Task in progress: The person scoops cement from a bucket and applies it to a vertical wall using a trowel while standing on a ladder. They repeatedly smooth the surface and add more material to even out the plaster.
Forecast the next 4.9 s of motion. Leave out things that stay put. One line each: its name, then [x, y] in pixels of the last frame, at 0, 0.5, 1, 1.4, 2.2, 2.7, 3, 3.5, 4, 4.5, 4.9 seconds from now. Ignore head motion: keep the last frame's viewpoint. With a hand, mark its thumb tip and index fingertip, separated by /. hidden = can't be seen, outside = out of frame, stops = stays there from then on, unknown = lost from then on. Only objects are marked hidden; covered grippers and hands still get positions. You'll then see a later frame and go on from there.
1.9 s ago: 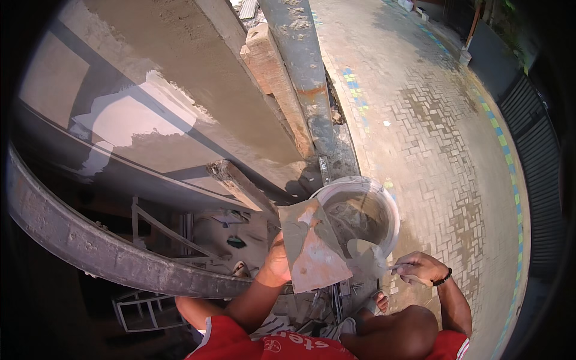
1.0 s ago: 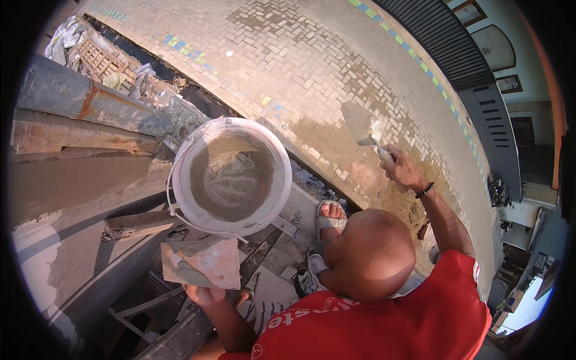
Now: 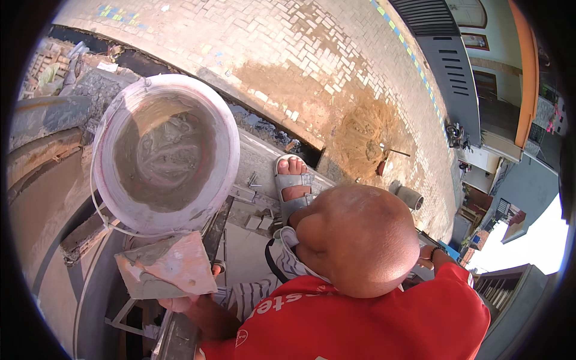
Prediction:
wooden plastering float: [167, 267] [192, 246] [188, 248] [163, 250] hidden hidden hidden hidden hidden hidden hidden
left hand: [158, 297]/[142, 261] [186, 272]/[156, 238] [186, 277]/[148, 243] [157, 312]/[113, 268] unknown
right hand: [386, 231]/[388, 235] [350, 227]/[353, 226] [348, 170]/[347, 168] [144, 200]/[150, 214] unknown

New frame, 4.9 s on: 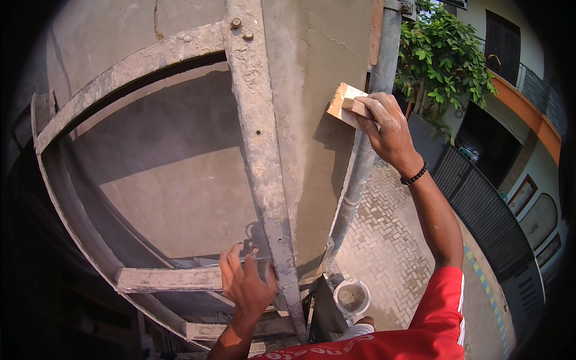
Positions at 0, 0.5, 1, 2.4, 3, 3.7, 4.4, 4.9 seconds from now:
wooden plastering float: [351, 107] [329, 192] [330, 189] [347, 174] [326, 152] [334, 143] [329, 231] [359, 244]
left hand: [264, 267]/[253, 250] [266, 266]/[255, 249] [269, 271]/[260, 252] [265, 269]/[257, 254] [266, 270]/[257, 256] [265, 270]/[256, 255] [287, 262]/[306, 241] [291, 175]/[322, 141]
right hand: [365, 119]/[360, 101] [340, 196]/[330, 186] [338, 197]/[330, 190] [350, 177]/[346, 162] [337, 165]/[334, 146] [348, 153]/[340, 138] [336, 239]/[334, 230] [360, 251]/[364, 240]

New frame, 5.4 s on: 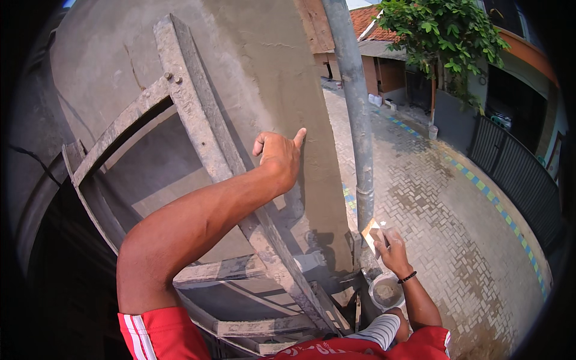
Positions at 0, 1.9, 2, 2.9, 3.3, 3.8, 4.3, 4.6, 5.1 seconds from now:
wooden plastering float: [374, 238] [375, 196] [377, 199] [391, 230] [389, 236] [382, 243] [372, 251] [360, 236] [319, 141]
left hand: [272, 163]/[300, 131] [291, 194]/[299, 172] [296, 189]/[303, 166] [305, 155]/[311, 145] [308, 149]/[309, 144] [309, 147]/[308, 143] [307, 156]/[305, 153] [262, 223]/[261, 218] [216, 266]/[211, 260]
right hand: [376, 243]/[379, 233] [372, 202]/[377, 191] [376, 205]/[381, 194] [389, 235]/[395, 225] [387, 242]/[393, 231] [381, 250]/[388, 239] [376, 252]/[374, 240] [368, 236]/[358, 219] [336, 154]/[320, 139]

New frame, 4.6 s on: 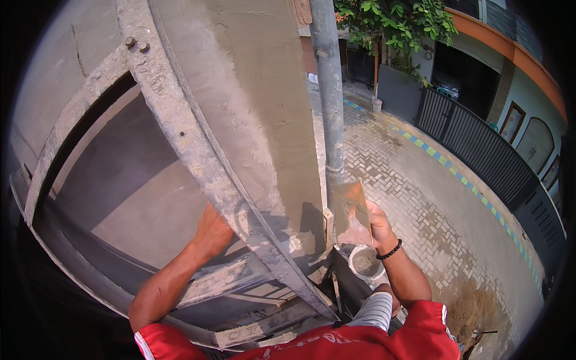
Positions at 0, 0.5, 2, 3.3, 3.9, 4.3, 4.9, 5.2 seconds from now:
wooden plastering float: [351, 214] [295, 120] [318, 163] [300, 180] [307, 176] [320, 182] [315, 169] [282, 172]
left hand: [240, 220]/[238, 215] [202, 280]/[193, 274] [199, 275]/[190, 269] stops
right hand: [360, 213]/[344, 198] [315, 133]/[298, 118] [323, 163]/[316, 150] [310, 184]/[298, 179] [316, 181]/[304, 174] [325, 183]/[318, 172] [315, 173]/[322, 164] [284, 182]/[290, 174]

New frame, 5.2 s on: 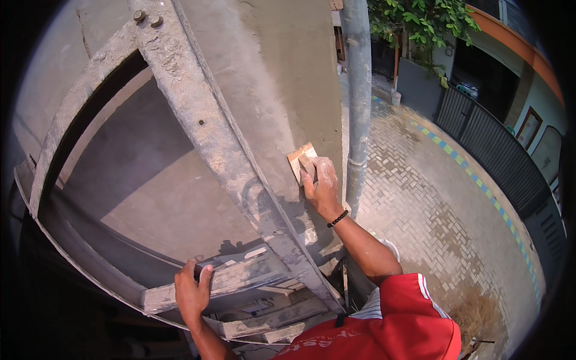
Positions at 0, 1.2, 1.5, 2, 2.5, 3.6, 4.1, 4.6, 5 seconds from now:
wooden plastering float: [304, 164] [353, 103] [290, 85] [301, 19] outside [329, 141] outside [344, 173] [355, 105]
right hand: [306, 175]/[312, 166] [351, 104]/[350, 94] [294, 97]/[300, 83] [322, 28]/[314, 15] outside [341, 145]/[331, 140] outside [349, 175]/[346, 163] [359, 99]/[346, 89]

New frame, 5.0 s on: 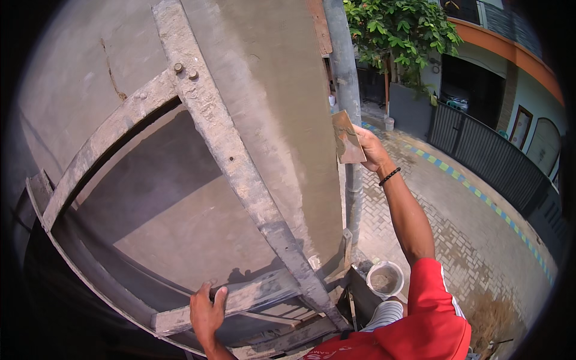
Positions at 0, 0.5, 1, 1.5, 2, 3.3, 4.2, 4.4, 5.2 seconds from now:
wooden plastering float: [347, 138] [349, 134] [274, 57] [292, 17] outside outside [309, 66] [317, 179] [395, 267]
left hand: [225, 290]/[213, 283] [227, 291]/[216, 284] [229, 289]/[217, 282] [228, 294]/[216, 284] [230, 292]/[217, 283] [229, 290]/[218, 282] [222, 289]/[210, 283] [218, 291]/[207, 285] [190, 290]/[188, 294]
right hand: [350, 132]/[339, 123] [356, 129]/[343, 116] [272, 69]/[279, 53] [304, 27]/[302, 16] outside outside [320, 80]/[315, 71] [324, 187]/[317, 181] [399, 264]/[393, 261]

